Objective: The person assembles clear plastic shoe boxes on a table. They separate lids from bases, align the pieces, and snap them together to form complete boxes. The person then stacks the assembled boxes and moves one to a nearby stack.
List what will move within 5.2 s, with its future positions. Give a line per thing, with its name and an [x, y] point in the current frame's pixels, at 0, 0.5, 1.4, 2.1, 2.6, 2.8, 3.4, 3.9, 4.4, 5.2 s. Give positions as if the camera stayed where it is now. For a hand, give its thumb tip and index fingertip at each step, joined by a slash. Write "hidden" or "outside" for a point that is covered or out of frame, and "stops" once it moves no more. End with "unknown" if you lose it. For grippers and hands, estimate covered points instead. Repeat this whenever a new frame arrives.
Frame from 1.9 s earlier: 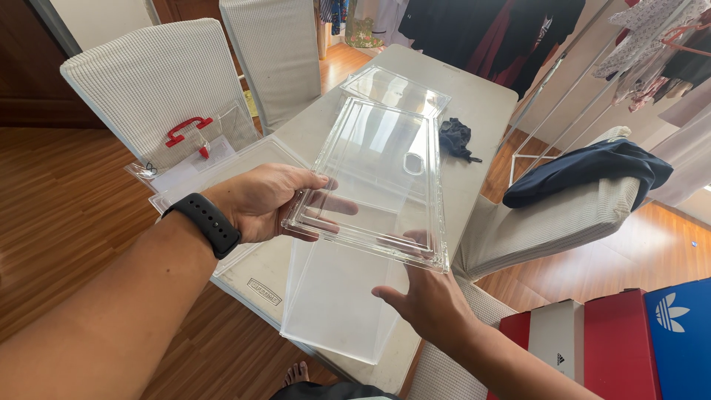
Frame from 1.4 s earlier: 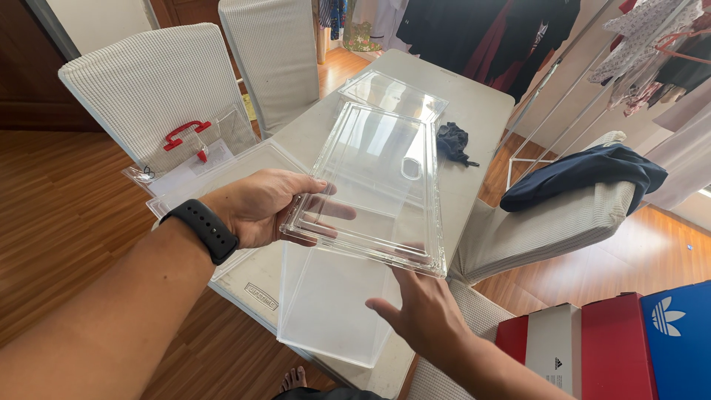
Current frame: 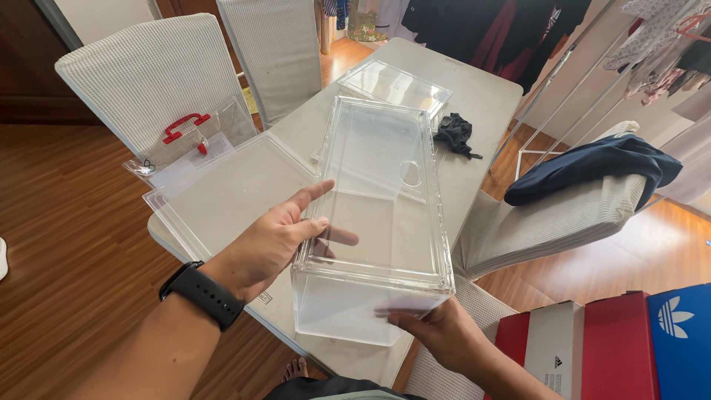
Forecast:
clear door panel with oval handle: [378, 191] [378, 193] [380, 194] [381, 198] [380, 191] [380, 199] [362, 198] [371, 200] [373, 199] [371, 207]
frosted folding shoe box body: [361, 237] [361, 234] [366, 232] [367, 235] [359, 241] [353, 253] [342, 255] [347, 254] [349, 253] [351, 258]
left hand: [322, 217]/[331, 186] [326, 222]/[333, 191] [319, 252]/[317, 219] [268, 267]/[319, 266] [322, 254]/[324, 261] [326, 263]/[320, 267] [323, 266]/[312, 255] [319, 265]/[317, 253] [325, 267]/[324, 267] [331, 290]/[323, 258]
right hand: [392, 317]/[384, 309] [396, 319]/[392, 315] [463, 275]/[426, 263] [457, 283]/[426, 265] [454, 271]/[426, 269] [449, 278]/[424, 274] [438, 274]/[415, 251] [465, 273]/[416, 253] [464, 278]/[416, 262] [454, 312]/[408, 301]

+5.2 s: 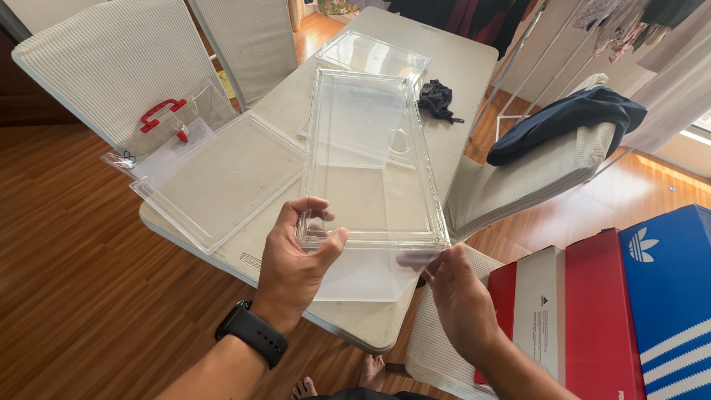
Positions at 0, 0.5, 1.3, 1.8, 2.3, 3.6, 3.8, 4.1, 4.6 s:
clear door panel with oval handle: [370, 153] [374, 157] [370, 159] [376, 159] [385, 167] [384, 160] [383, 149] stops
left hand: [341, 233]/[329, 207] [348, 235]/[330, 199] [340, 237]/[321, 199] [295, 265]/[309, 234] [310, 300]/[311, 295] [314, 299]/[311, 300] [312, 300]/[313, 297] [330, 297]/[324, 260] [337, 238]/[346, 246]
right hand: [456, 243]/[412, 241] [452, 236]/[429, 226] [447, 241]/[421, 222] [456, 242]/[421, 235] [393, 298]/[394, 285] [386, 309]/[390, 294] [382, 315]/[386, 285] [445, 256]/[465, 218] [314, 239]/[292, 180]

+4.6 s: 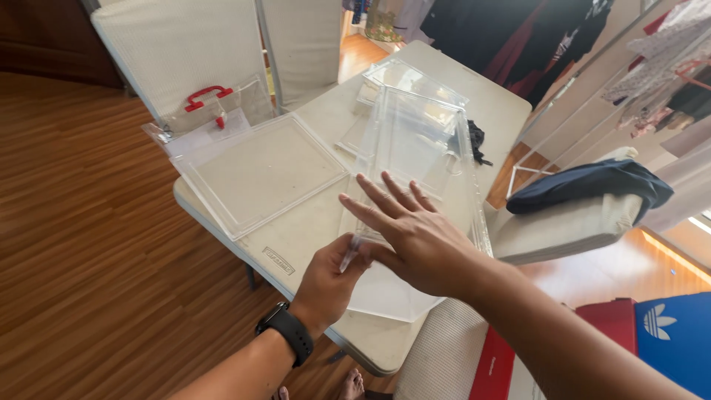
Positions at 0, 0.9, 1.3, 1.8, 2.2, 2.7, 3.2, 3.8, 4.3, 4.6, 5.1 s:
clear door panel with oval handle: [420, 169] [400, 172] [386, 170] [380, 160] [358, 182] [355, 177] [416, 182] [468, 186] [414, 226] [420, 222] [445, 229]
frosted folding shoe box body: [391, 217] [376, 220] [370, 218] [366, 210] [353, 213] [349, 212] [391, 215] [396, 217] [352, 226] [354, 223] [378, 233]
translucent rectangular shoe box lid: [261, 173] [261, 173] [261, 173] [261, 173] [261, 173] [261, 173] [261, 173] [261, 173] [261, 173] [261, 173] [234, 188]
left hand: [370, 251]/[376, 259] [349, 234]/[367, 249] [336, 234]/[342, 215] [324, 100]/[323, 113] [340, 74]/[337, 87] [267, 99]/[265, 116] [316, 283]/[308, 286] [350, 248]/[347, 248] [296, 205]/[281, 188] [250, 192]/[222, 195] [202, 218]/[163, 220]
right hand: [358, 250]/[341, 193] [440, 202]/[444, 173] [437, 201]/[449, 176] [447, 112]/[444, 119] [420, 91]/[399, 108] [435, 99]/[411, 113] [484, 180]/[489, 171] [512, 196]/[497, 187] [414, 231]/[401, 244] [434, 234]/[422, 239] [481, 210]/[472, 208]

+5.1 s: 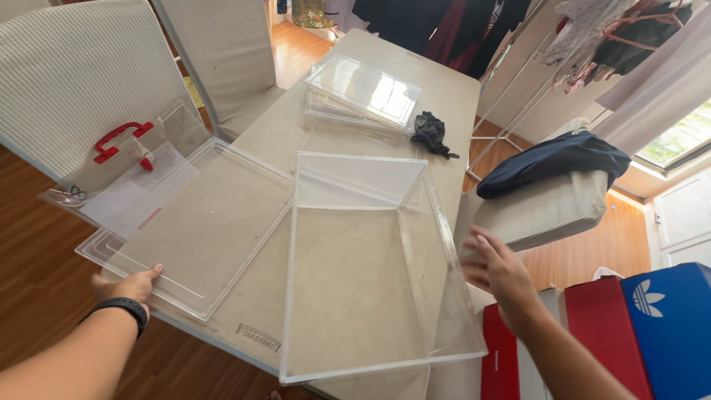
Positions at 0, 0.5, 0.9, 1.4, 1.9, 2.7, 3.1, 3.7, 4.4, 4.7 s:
translucent rectangular shoe box lid: [194, 226] [154, 181] [325, 241] [382, 250] [382, 254] [372, 231] [363, 248] [373, 253] [384, 278] [397, 285]
left hand: [158, 265]/[114, 272] [89, 198]/[79, 164] [343, 364]/[365, 302] [283, 298]/[273, 261] [302, 298]/[285, 267] [291, 268]/[276, 239] [282, 282]/[270, 252] [285, 250]/[281, 238] [303, 238]/[300, 219] [320, 193]/[316, 187]
right hand: [480, 240]/[469, 233] [334, 202]/[328, 184] [399, 180]/[389, 151] [453, 227]/[446, 202] [448, 248]/[464, 226] [453, 255]/[452, 243] [448, 279]/[457, 254] [311, 139]/[315, 127] [318, 159]/[318, 166] [319, 159]/[325, 166]

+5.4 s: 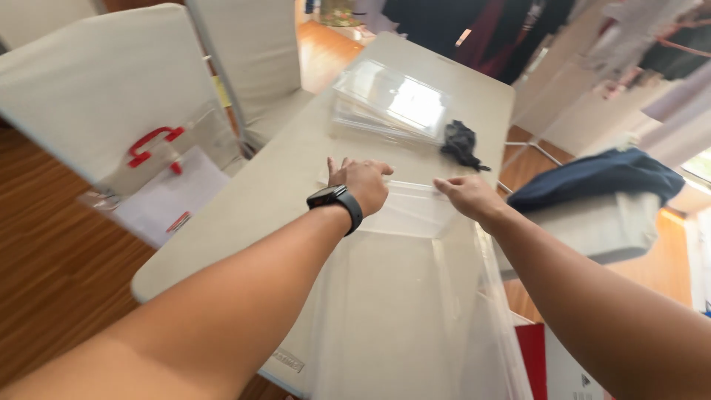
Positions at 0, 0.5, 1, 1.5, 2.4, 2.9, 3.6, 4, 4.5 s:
clear door panel with oval handle: [483, 306] [483, 306] [483, 306] [483, 306] [483, 306] [483, 306] [427, 249] [220, 244] [206, 262]
frosted folding shoe box body: [389, 306] [389, 306] [389, 306] [389, 306] [389, 306] [389, 306] [347, 262] [285, 239] [303, 242]
translucent rectangular shoe box lid: [405, 294] [416, 302] [398, 299] [388, 294] [418, 257] [406, 266] [357, 243] [313, 242] [319, 257]
left hand: [380, 184]/[390, 173] [409, 194]/[414, 191] [464, 219]/[462, 189] [467, 261]/[464, 223] [415, 280]/[416, 245] [389, 299]/[384, 259] [254, 315]/[259, 325] [164, 254]/[175, 253] [413, 300]/[389, 286]
right hand: [436, 182]/[440, 189] [456, 185]/[443, 191] [467, 227]/[457, 222] [456, 277]/[458, 258] [433, 289]/[442, 238] [404, 300]/[411, 249] [416, 259]/[448, 231] [365, 258]/[351, 254] [382, 268]/[369, 276]

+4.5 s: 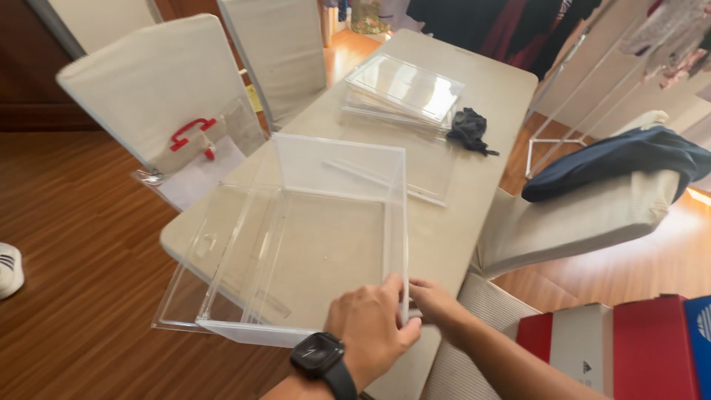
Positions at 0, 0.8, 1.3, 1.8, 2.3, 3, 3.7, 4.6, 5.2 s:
clear door panel with oval handle: [228, 250] [260, 239] [274, 250] [271, 288] stops
frosted folding shoe box body: [320, 244] [338, 238] [365, 238] [367, 278] stops
translucent rectangular shoe box lid: [324, 258] [341, 241] [364, 251] [360, 289] stops
translucent rectangular shoe box lid: [394, 159] [454, 187] [557, 166] [383, 237] [391, 239] [389, 248] [422, 246] [456, 238] [465, 249]
left hand: [419, 315]/[397, 297] [256, 210]/[223, 176] [288, 207]/[290, 204] [311, 195]/[305, 189] [323, 207]/[304, 194] [320, 225]/[305, 204] [329, 185]/[335, 178] [363, 108]/[364, 101] [352, 154]/[347, 165]
right hand: [401, 281]/[389, 287] [456, 230]/[492, 220] [550, 205]/[557, 191] [454, 342]/[431, 314] [444, 205]/[459, 194] [447, 218]/[471, 209] [497, 218]/[497, 194] [543, 212]/[545, 182] [557, 210]/[561, 173]

